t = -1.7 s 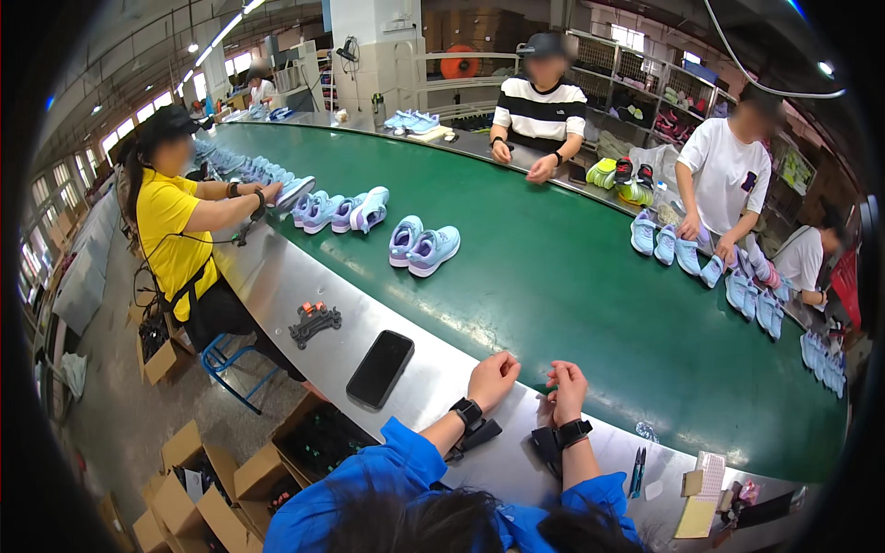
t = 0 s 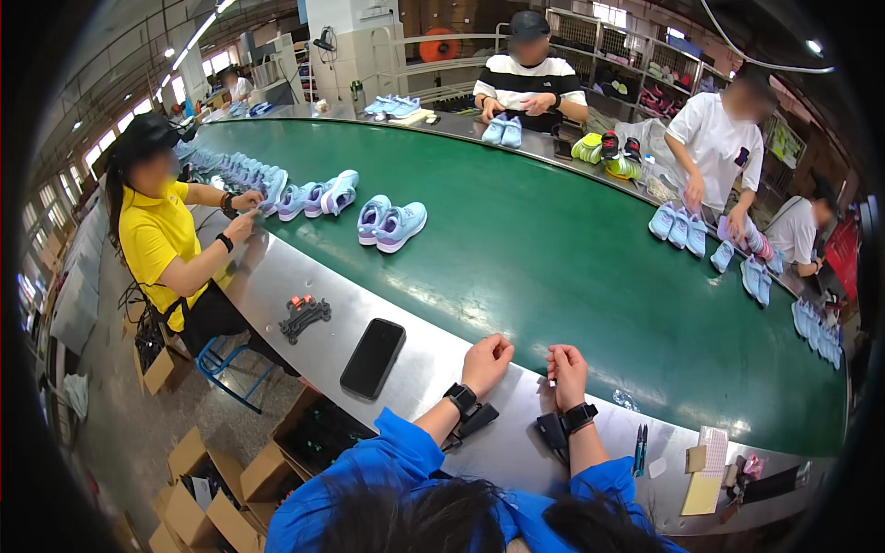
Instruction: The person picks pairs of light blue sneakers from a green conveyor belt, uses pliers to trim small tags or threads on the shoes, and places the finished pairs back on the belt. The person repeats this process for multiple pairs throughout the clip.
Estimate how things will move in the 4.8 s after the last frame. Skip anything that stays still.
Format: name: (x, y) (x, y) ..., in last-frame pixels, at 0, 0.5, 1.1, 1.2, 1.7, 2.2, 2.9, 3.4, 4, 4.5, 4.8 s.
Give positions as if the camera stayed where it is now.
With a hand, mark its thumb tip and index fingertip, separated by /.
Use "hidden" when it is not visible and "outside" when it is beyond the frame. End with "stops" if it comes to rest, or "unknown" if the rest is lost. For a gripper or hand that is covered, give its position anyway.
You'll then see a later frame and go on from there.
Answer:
light blue sneaker: (662, 221) (662, 221) (662, 221) (662, 221) (650, 217) (626, 234) (572, 341) (569, 398) (565, 405) (560, 395) (555, 399)
light blue sneaker: (679, 228) (679, 228) (679, 228) (679, 228) (668, 225) (648, 234) (608, 366) (589, 417) (603, 411) (621, 405) (623, 412)
right hand: (558, 347)/(551, 349) (560, 347)/(552, 350) (572, 310)/(568, 307) (595, 285)/(596, 280) (644, 236)/(662, 234) (627, 259)/(635, 251) (637, 341)/(611, 334) (621, 392)/(624, 363) (603, 435)/(604, 405) (613, 437)/(629, 395) (607, 444)/(633, 407)

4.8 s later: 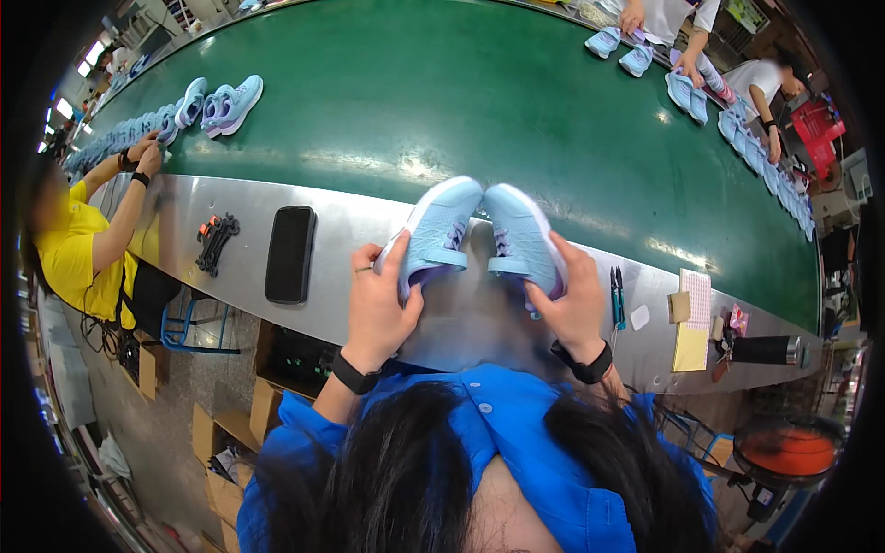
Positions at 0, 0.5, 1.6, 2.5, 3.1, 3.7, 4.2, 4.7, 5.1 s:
light blue sneaker: (436, 235) (438, 243) (437, 238) (422, 197) (401, 174) (396, 182) (401, 185) (425, 169) (449, 166)
light blue sneaker: (523, 242) (515, 246) (504, 230) stops
black and teal snips: (617, 297) (617, 297) (617, 297) (552, 290) (438, 286) (450, 284) (470, 287) (563, 276) (613, 283)
left hand: (413, 288)/(405, 234) (430, 296)/(408, 233) (414, 264)/(399, 246) (395, 219)/(392, 215) (404, 212)/(393, 194) (417, 233)/(391, 224) (427, 240)/(395, 227) (444, 237)/(407, 226) (461, 240)/(415, 223)
right hand: (535, 284)/(557, 234) (524, 286)/(549, 238) (546, 272)/(553, 258) (558, 286)/(551, 281) (447, 272)/(461, 251) (438, 262)/(455, 243) (450, 265)/(462, 249) (471, 264)/(479, 247) (480, 263)/(491, 244)

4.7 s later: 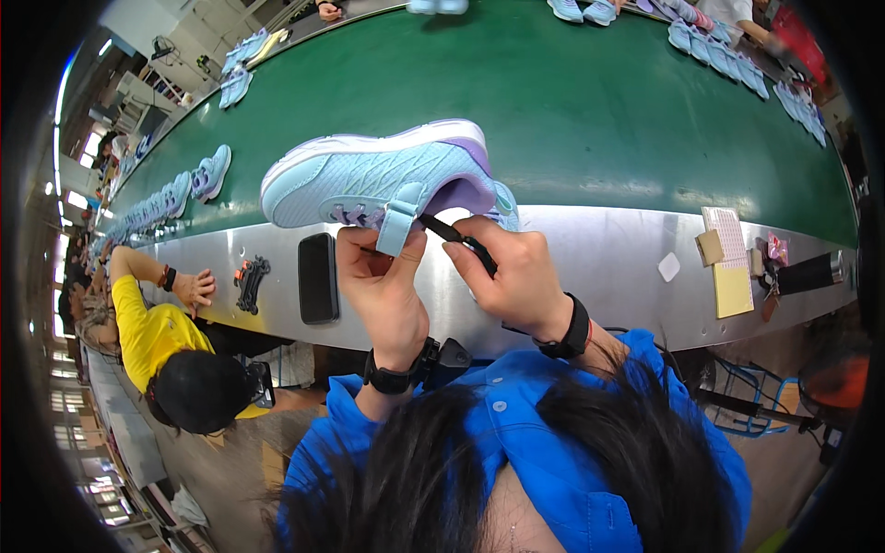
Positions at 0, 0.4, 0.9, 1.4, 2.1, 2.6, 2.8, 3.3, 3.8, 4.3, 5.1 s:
light blue sneaker: (379, 178) (394, 170) (394, 175) (388, 172) (404, 173) (411, 170) (409, 170) (423, 177) (405, 170) stops
black and teal snips: (456, 239) (475, 238) (472, 243) (482, 251) (484, 246) (513, 246) (522, 251) (494, 223) (514, 268) (486, 232) (498, 238)
left hand: (419, 232)/(383, 230) (434, 231)/(386, 226) (423, 234)/(385, 224) (405, 232)/(364, 202) (429, 240)/(390, 221) (440, 231)/(395, 227) (436, 229)/(392, 227) (458, 238)/(416, 234) (439, 230)/(398, 231) (441, 233)/(398, 234) (434, 231)/(403, 238)
right hand: (451, 250)/(457, 233) (455, 247)/(463, 227) (456, 249)/(461, 231) (464, 268)/(473, 248) (462, 257)/(468, 239) (493, 262)/(495, 245) (492, 274)/(495, 243) (460, 229)/(469, 204) (478, 264)/(498, 251) (466, 242)/(478, 236) (473, 243)/(482, 241)

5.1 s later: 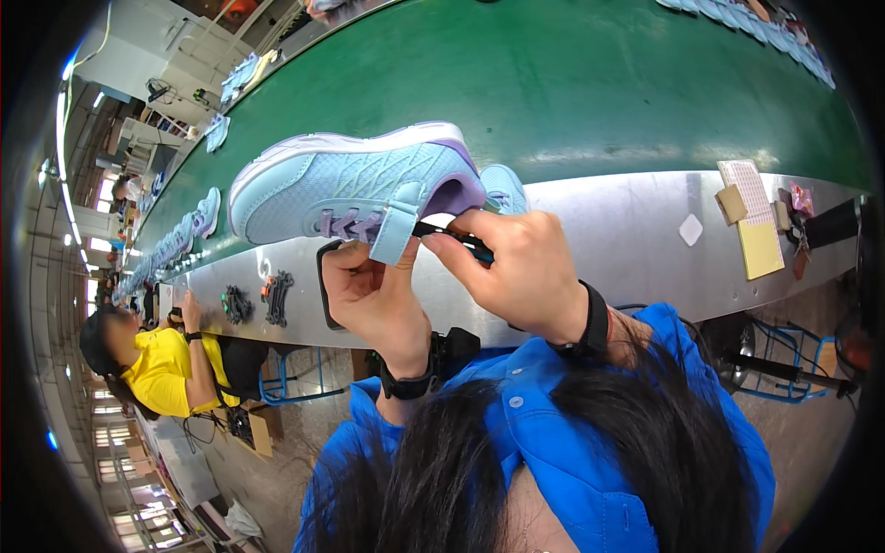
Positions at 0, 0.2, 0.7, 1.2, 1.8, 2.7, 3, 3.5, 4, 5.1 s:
light blue sneaker: (355, 188) (351, 186) (356, 187) (354, 185) (341, 183) (346, 188) (344, 190) (373, 191) (378, 206) (451, 234)
black and teal snips: (454, 239) (447, 239) (441, 234) (440, 233) (514, 254) (486, 283) (506, 245) (471, 219) (621, 220) (583, 236)
left hand: (402, 236)/(370, 250) (399, 236)/(368, 249) (409, 235)/(371, 245) (409, 235)/(371, 246) (392, 228)/(352, 238) (387, 241)/(351, 229) (381, 239)/(347, 224) (421, 244)/(373, 226) (381, 239)/(367, 241) (499, 218)/(500, 223)
right hand: (437, 244)/(452, 238) (432, 244)/(448, 236) (432, 240)/(453, 241) (430, 236)/(450, 238) (468, 279)/(475, 227) (452, 265)/(472, 279) (470, 236)/(461, 241) (431, 234)/(430, 228) (625, 226)/(628, 211) (588, 256)/(590, 228)

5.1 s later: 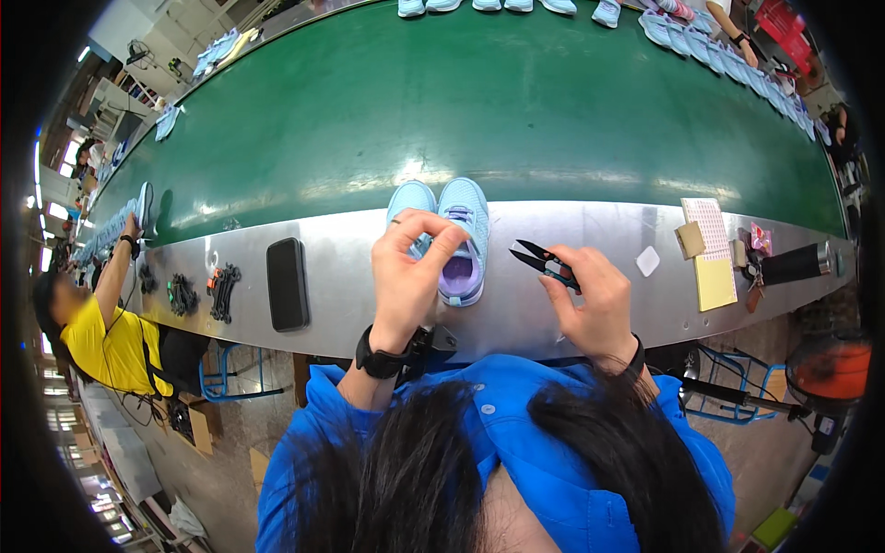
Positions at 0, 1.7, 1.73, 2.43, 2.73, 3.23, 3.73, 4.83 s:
light blue sneaker: (411, 214) (411, 214) (411, 214) (383, 221) (291, 139) (274, 137) stops
light blue sneaker: (463, 241) (463, 241) (463, 241) (437, 230) (327, 135) (305, 132) stops
black and teal snips: (545, 263) (606, 231) (605, 233) (614, 226) (617, 223) (623, 219) (664, 237) (664, 237)
left hand: (462, 236)/(461, 241) (311, 283)/(311, 281) (309, 284)/(306, 277) (433, 281)/(408, 256) (320, 170)/(302, 158) (457, 201)/(454, 198) (430, 113)/(429, 115) (388, 119)/(375, 120)
right hand: (546, 280)/(551, 255) (605, 240)/(616, 221) (604, 238)/(615, 218) (574, 166)/(575, 156) (566, 207)/(563, 202) (622, 231)/(632, 206) outside (498, 68)/(489, 54)

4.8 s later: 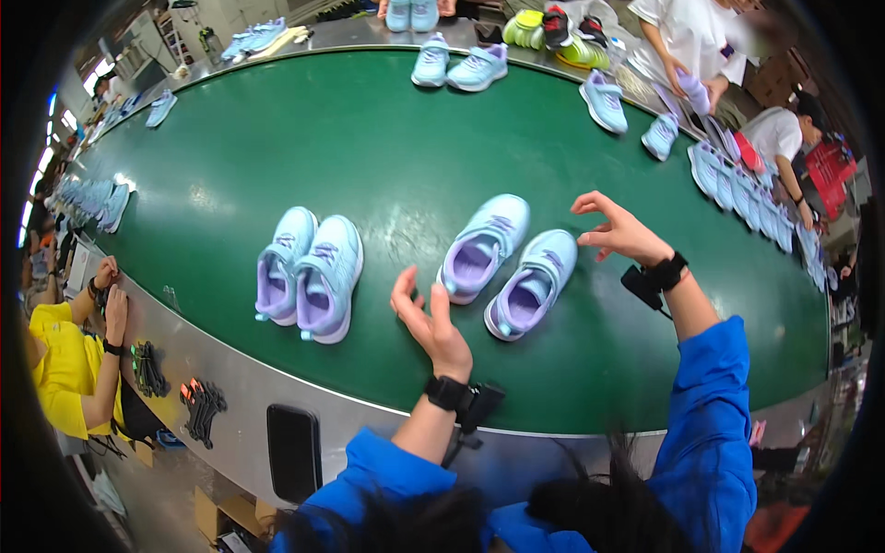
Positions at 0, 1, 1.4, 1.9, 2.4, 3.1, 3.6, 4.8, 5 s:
light blue sneaker: (484, 247) (512, 237) (510, 233) (529, 236) (524, 246) (469, 197) (357, 239) stops
light blue sneaker: (532, 283) (565, 262) (584, 246) (581, 243) (565, 264) (512, 217) (411, 240) stops
light blue sneaker: (661, 135) (661, 135) (661, 135) (661, 135) (661, 135) (661, 135) (661, 135) (642, 126) (644, 128)
left hand: (439, 286)/(418, 268) (491, 292)/(489, 251) (504, 301)/(482, 248) (519, 286)/(487, 249) (470, 273)/(475, 261) (487, 275)/(501, 289) (496, 279)/(513, 298) (523, 288)/(537, 306) (528, 290)/(541, 308)
right hand: (586, 242)/(579, 213) (579, 289)/(559, 275) (590, 286)/(614, 246) (612, 273)/(604, 252) (605, 275)/(600, 266) (476, 235)/(492, 216) (548, 143)/(546, 131) (617, 127)/(626, 127) (610, 127)/(627, 129)

